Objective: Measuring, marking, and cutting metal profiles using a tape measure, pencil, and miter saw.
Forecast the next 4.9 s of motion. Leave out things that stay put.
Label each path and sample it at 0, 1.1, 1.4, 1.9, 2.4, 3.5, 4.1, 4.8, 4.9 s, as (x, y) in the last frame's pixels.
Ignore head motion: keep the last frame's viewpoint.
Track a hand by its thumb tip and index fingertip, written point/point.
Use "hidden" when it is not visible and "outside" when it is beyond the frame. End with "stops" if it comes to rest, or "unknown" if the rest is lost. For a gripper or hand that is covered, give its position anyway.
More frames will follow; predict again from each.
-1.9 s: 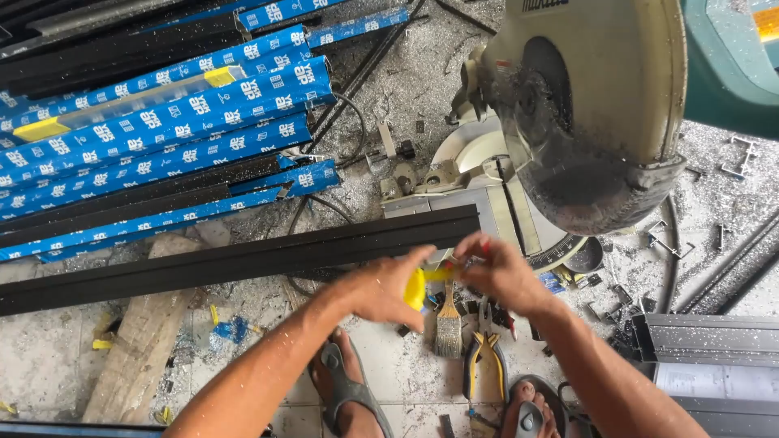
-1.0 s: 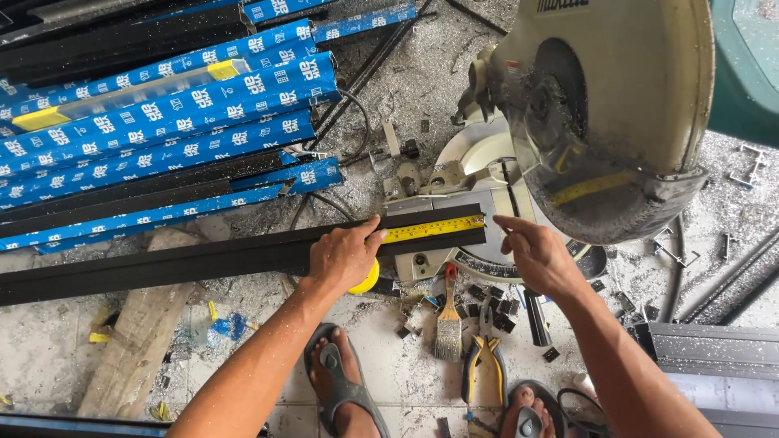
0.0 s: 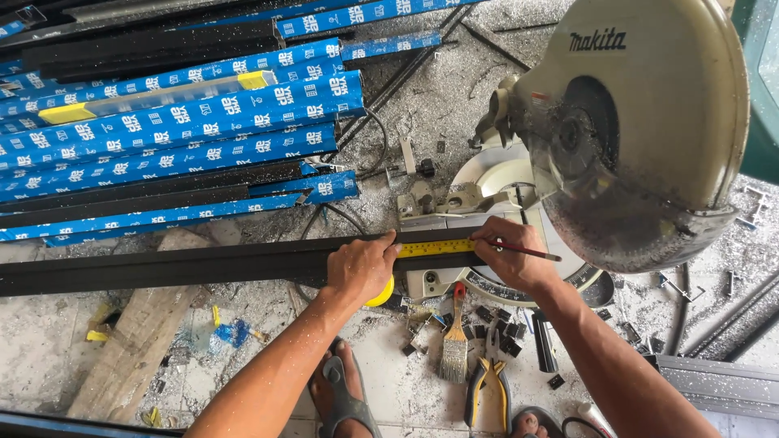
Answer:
long black metal profile with blue strip: (243, 263) (246, 262) (246, 262) (246, 261) (262, 265) (278, 267) (281, 275) (277, 273) (275, 273)
yellow tape measure: (377, 288) (379, 289) (378, 288) (378, 288) (392, 329) (408, 387) stops
red pencil: (523, 251) (524, 249) (524, 247) (519, 251) (443, 400) (435, 418) stops
Makita miter saw head with teal handle: (639, 131) (639, 131) (639, 131) (639, 131) (639, 131) (639, 131) (650, 127) (632, 187) (626, 195)
left hand: (394, 246)/(390, 235) (393, 244)/(389, 234) (393, 246)/(389, 235) (393, 245)/(391, 234) (434, 298)/(433, 272) (396, 280)/(383, 224) (423, 276)/(396, 219) (429, 274)/(397, 220) (430, 274)/(396, 219)
right hand: (476, 247)/(474, 240) (475, 247)/(474, 240) (477, 245)/(474, 237) (477, 250)/(474, 243) (437, 424)/(437, 411) (520, 374)/(513, 355) outside (772, 279)/outside (756, 294)/outside

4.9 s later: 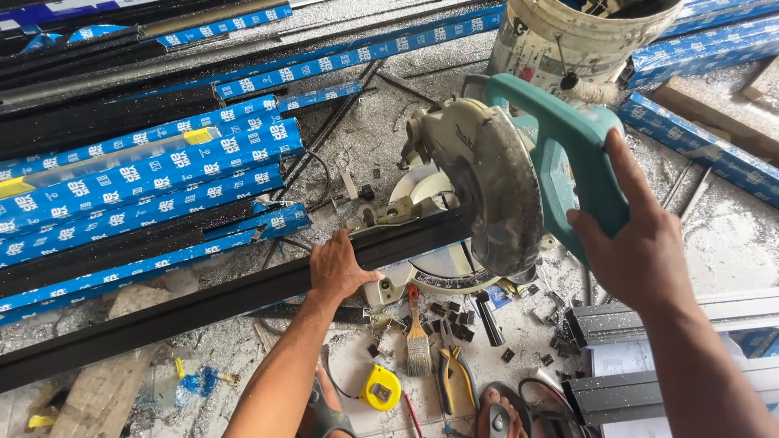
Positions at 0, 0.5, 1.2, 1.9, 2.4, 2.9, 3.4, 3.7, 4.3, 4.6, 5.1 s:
long black metal profile with blue strip: (241, 296) (233, 297) (234, 302) (234, 298) (221, 306) (225, 305) (227, 302) (228, 302) (226, 303) stops
right hand: (579, 216)/(618, 133) (572, 240)/(617, 169) (579, 201)/(614, 106) (574, 235)/(615, 164) (572, 245)/(616, 173) (583, 212)/(616, 119) (576, 235)/(616, 158) (572, 242)/(615, 171) (573, 244)/(615, 174) stops

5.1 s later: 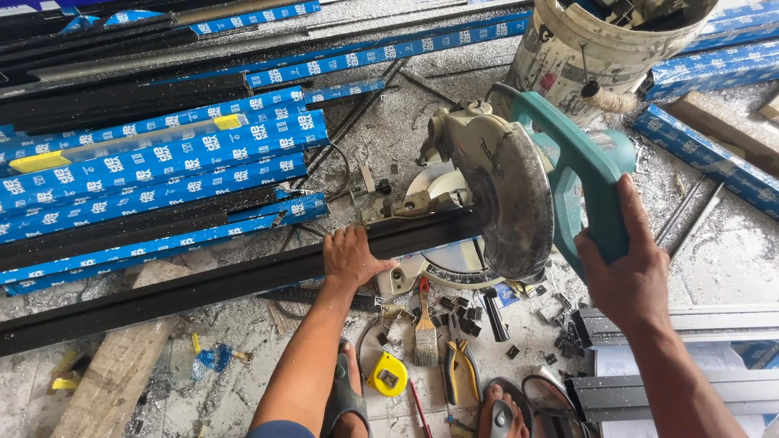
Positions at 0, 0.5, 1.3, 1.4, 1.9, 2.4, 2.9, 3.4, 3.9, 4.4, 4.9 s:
right hand: (584, 239)/(630, 178) (582, 241)/(627, 183) (582, 243)/(628, 187) (582, 245)/(628, 188) (580, 244)/(626, 190) (591, 226)/(633, 155) (595, 222)/(634, 149) (592, 229)/(633, 161) (587, 234)/(632, 171) (584, 240)/(628, 180) (583, 244)/(628, 187)

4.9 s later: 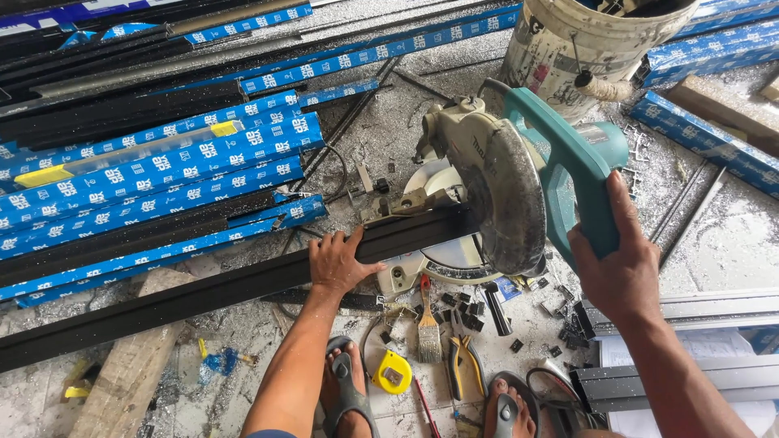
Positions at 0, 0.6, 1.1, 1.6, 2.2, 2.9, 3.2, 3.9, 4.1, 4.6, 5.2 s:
long black metal profile with blue strip: (241, 285) (241, 284) (256, 281) (262, 282) (261, 295) (269, 298) (269, 298) (243, 308) (196, 317) (266, 287) (265, 302)
Makita miter saw head with teal handle: (512, 186) (512, 187) (517, 144) (508, 141) stops
yellow and black pliers: (463, 356) (463, 356) (463, 356) (463, 356) (491, 318) (483, 282) (486, 289) (508, 289) (487, 274) (475, 330) (468, 284)
left hand: (385, 269)/(360, 226) (385, 269)/(360, 226) (381, 271)/(354, 231) (358, 272)/(339, 245) (353, 289)/(336, 262) (373, 283)/(351, 279) (367, 288)/(345, 273) (390, 296)/(388, 281) (374, 285)/(353, 276) (362, 283)/(335, 270) (366, 294)/(337, 282)
right hand: (578, 234)/(620, 175) (577, 234)/(618, 176) (588, 132)/(616, 51) (482, 338)/(488, 323) (487, 341)/(487, 341) (476, 315)/(478, 315) (481, 322)/(498, 323) (471, 304)/(475, 301) (478, 299)/(483, 298) (471, 362)/(490, 365) (460, 312)/(462, 317)

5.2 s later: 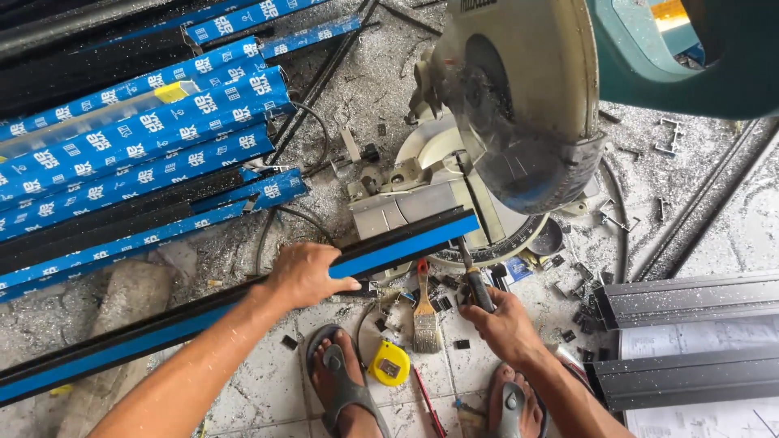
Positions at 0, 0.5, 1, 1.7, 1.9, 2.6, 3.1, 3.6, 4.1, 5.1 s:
long black metal profile with blue strip: (241, 305) (231, 300) (240, 297) (215, 295) (206, 296) (199, 298) (206, 295) (208, 295) (210, 292) (198, 298)
red pencil: (428, 402) (428, 402) (428, 402) (428, 402) (428, 402) (428, 402) (428, 402) (433, 404) (434, 401) (417, 298)
yellow and black pliers: (475, 282) (482, 285) (493, 282) (477, 350) (478, 345) (485, 355) stops
left hand: (358, 286)/(324, 276) (354, 284)/(336, 275) (357, 283)/(333, 269) (346, 256)/(321, 242) (330, 245)/(310, 252) (368, 277)/(360, 229) (426, 265)/(420, 211) (419, 260)/(407, 205) (418, 260)/(406, 205) (412, 262)/(408, 208)
right hand: (466, 308)/(468, 314) (470, 315)/(483, 319) (479, 311)/(486, 326) (478, 373)/(490, 366) (480, 370)/(491, 353) (414, 313)/(412, 276) (441, 206)/(438, 242) (417, 394)/(421, 378) (426, 391)/(418, 390) (414, 281)/(412, 281)

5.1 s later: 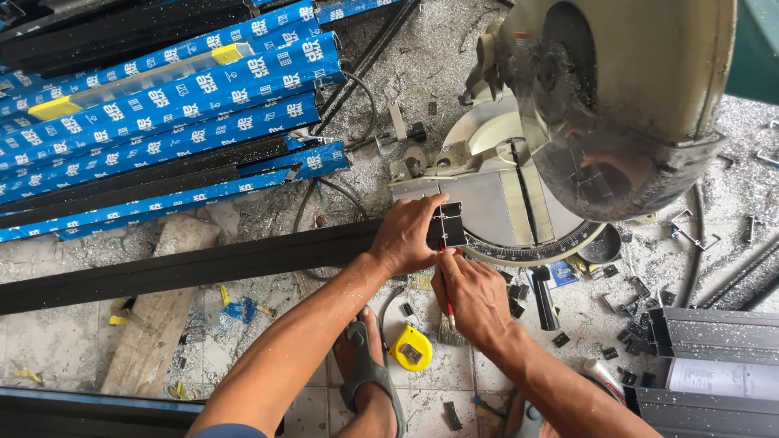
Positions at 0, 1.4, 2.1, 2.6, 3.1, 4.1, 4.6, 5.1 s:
long black metal profile with blue strip: (231, 262) (225, 263) (259, 249) (275, 240) (264, 239) (255, 242) stops
red pencil: (447, 290) (474, 261) (447, 385) (434, 382) stops
Makita miter saw head with teal handle: (627, 91) (627, 91) (627, 91) (627, 91) (630, 111) (596, 163) stops
small black profile offcut: (446, 226) (456, 235) (461, 357) stops
left hand: (446, 252)/(449, 194) (449, 256)/(443, 192) (379, 252)/(365, 200) (415, 237)/(383, 185) (414, 236)/(384, 184) (412, 236)/(383, 193) stops
right hand: (446, 272)/(443, 272) (472, 246)/(458, 246) (500, 362)/(457, 343) outside outside (707, 252)/outside (701, 253)/outside (699, 254)/outside

